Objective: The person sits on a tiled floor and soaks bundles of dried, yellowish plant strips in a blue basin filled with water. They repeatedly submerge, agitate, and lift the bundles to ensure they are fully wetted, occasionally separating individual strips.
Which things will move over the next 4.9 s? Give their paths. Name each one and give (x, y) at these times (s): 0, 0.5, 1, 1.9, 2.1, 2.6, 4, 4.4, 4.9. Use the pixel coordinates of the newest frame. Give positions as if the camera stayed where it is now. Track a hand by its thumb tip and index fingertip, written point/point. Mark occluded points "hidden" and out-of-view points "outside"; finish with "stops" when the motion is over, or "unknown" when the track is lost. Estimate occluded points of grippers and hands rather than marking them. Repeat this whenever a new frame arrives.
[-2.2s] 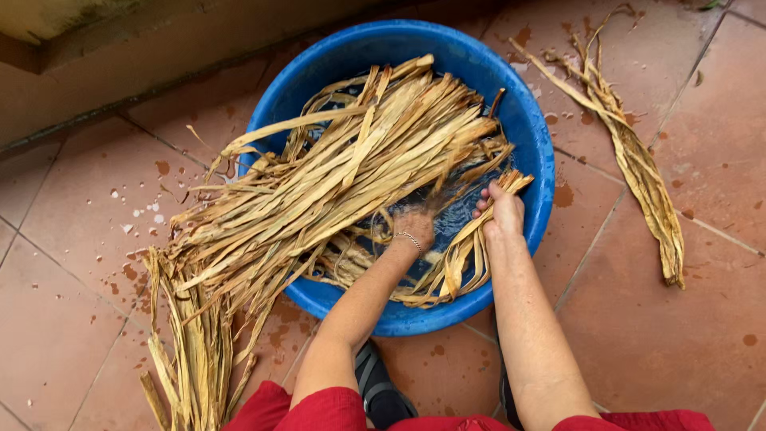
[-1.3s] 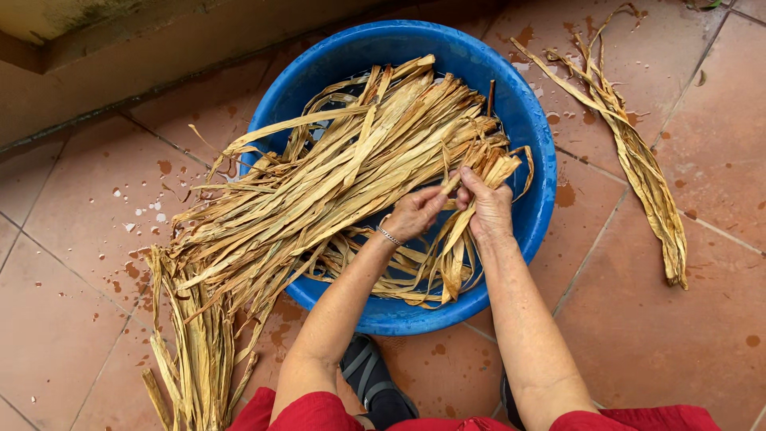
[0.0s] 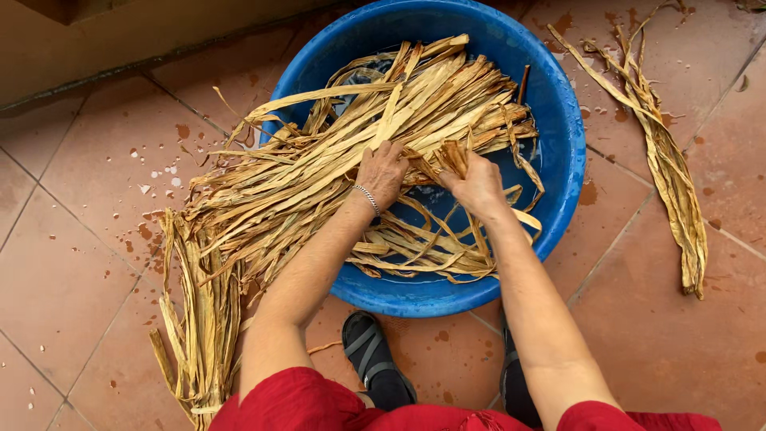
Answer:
bunch of dried yellowish plant strips: (472, 218) (484, 220) (464, 222) (464, 219) (475, 214) (493, 206) (473, 230) (491, 221) (470, 228)
left hand: (397, 173)/(405, 162) (418, 170)/(416, 164) (439, 145)/(444, 153) (444, 144)/(441, 146) (451, 151)/(449, 155) (445, 185)/(445, 177) (448, 188)/(445, 188) (439, 179)/(442, 180) (465, 183)/(460, 198)
right hand: (443, 178)/(452, 157) (459, 194)/(467, 177) (441, 180)/(444, 178) (450, 184)/(451, 182) (469, 169)/(468, 170) (506, 163)/(510, 156) (466, 184)/(470, 179) (486, 173)/(493, 166) (467, 172)/(471, 174)

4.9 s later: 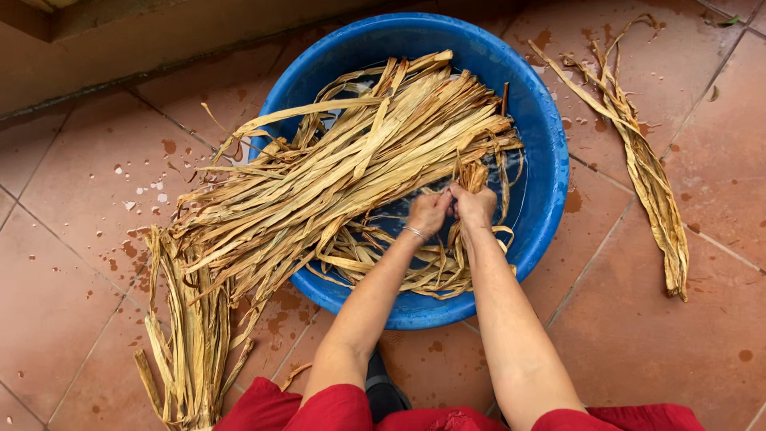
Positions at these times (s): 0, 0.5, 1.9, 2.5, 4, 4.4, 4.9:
bunch of dried yellowish plant strips: (457, 239) (455, 242) (466, 233) (490, 201) (428, 127) (457, 213) (448, 204)
left hand: (450, 195)/(447, 210) (434, 206)/(433, 216) (453, 163)/(457, 167) (431, 214)/(423, 218) (372, 202)/(312, 73) (463, 252)/(442, 177) (428, 230)/(442, 199)
right hand: (452, 185)/(456, 186) (451, 188)/(455, 188) (476, 177)/(481, 179) (532, 143)/(534, 143) (660, 82)/(630, 108) (482, 149)/(475, 155) (477, 171)/(481, 165)

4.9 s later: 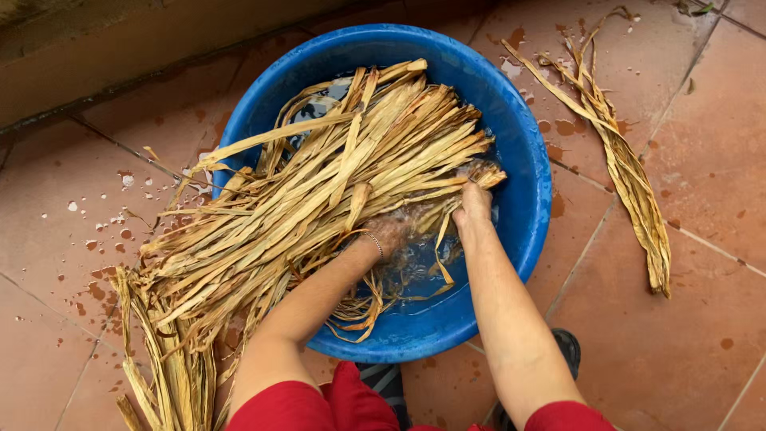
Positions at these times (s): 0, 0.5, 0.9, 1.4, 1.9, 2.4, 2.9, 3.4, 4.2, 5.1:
bunch of dried yellowish plant strips: (433, 213) (449, 230) (483, 189) (463, 162) (353, 198) (364, 207) (360, 232) (343, 236) (366, 232) (369, 274)
left hand: (416, 244)/(427, 209) (488, 230)/(489, 198) (421, 255)/(417, 243) (325, 215)/(321, 208) (414, 240)/(427, 195) (405, 235)/(409, 199) (426, 226)/(420, 212) (413, 233)/(407, 219) (364, 234)/(375, 208) (462, 250)/(457, 220)
right hand: (461, 175)/(465, 167) (516, 147)/(500, 171) (641, 61)/(609, 83) (619, 70)/(600, 90) (473, 172)/(482, 184) (458, 179)/(467, 172) (444, 209)/(489, 160) (431, 273)/(409, 215) (450, 217)/(447, 200) (466, 232)/(455, 223)

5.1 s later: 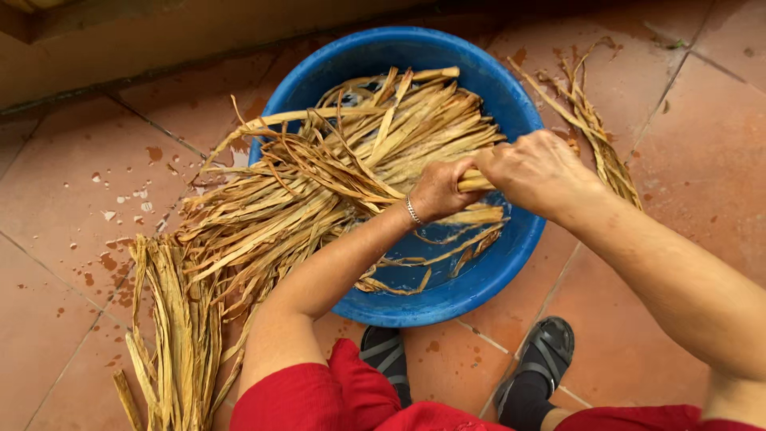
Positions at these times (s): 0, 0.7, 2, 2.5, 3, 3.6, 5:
bunch of dried yellowish plant strips: (419, 192) (480, 147) (620, 156) (631, 150) stops
left hand: (490, 193)/(489, 164) (340, 190)/(348, 175) (550, 138)/(562, 128) (457, 204)/(454, 187) (436, 188)/(440, 194) (429, 183)/(433, 189) (445, 214)/(441, 204)
right hand: (502, 163)/(492, 157) (609, 128)/(632, 114) (647, 243)/(656, 236) (577, 178)/(577, 160) (447, 149)/(442, 147) (439, 161)/(431, 174) (470, 135)/(461, 135)

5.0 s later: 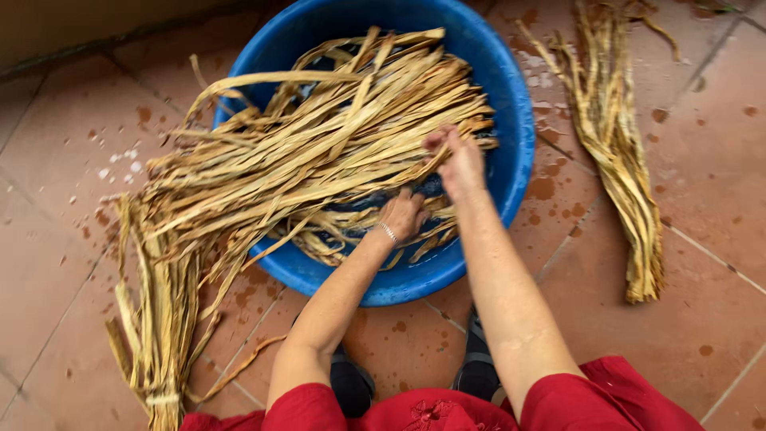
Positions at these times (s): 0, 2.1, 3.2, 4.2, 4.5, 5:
thin bunch of dried yellowish plant strips: (419, 174) (515, 112) (427, 205) (411, 200) (431, 194) (434, 235)
left hand: (427, 213)/(423, 202) (333, 208)/(350, 197) (438, 172)/(439, 170) (410, 173)/(399, 169) (375, 169)/(366, 173) (385, 192)/(384, 191)
right hand: (454, 129)/(444, 128) outside (467, 163)/(468, 159) (465, 159)/(456, 161) (545, 104)/(521, 118) (454, 138)/(450, 147)

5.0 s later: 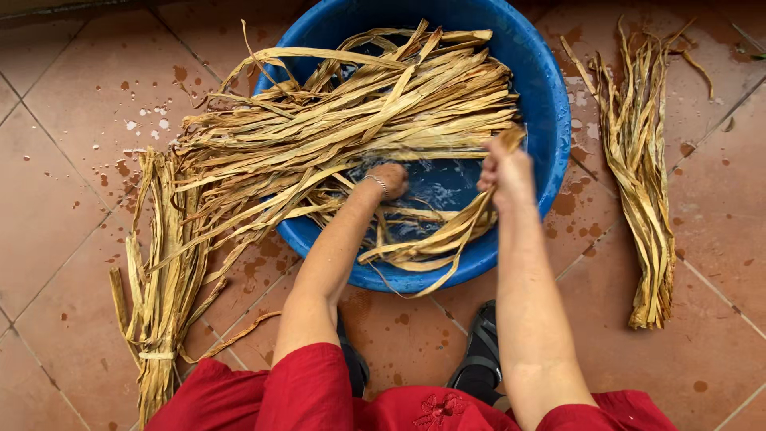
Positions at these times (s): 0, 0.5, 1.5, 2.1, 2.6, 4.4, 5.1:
thin bunch of dried yellowish plant strips: (455, 233) (437, 210) (442, 214) (442, 67) (305, 55) (387, 119) (389, 161)
left hand: (407, 185)/(405, 184) (449, 133)/(449, 133) (461, 172)/(453, 145) (449, 115)/(450, 113) (325, 170)/(325, 165) (314, 229)/(317, 231) (337, 200)/(335, 202)
right hand: (490, 140)/(485, 149) (445, 153)/(438, 149) (484, 136)/(478, 136) outside outside (312, 53)/(277, 41) (379, 195)/(363, 194)

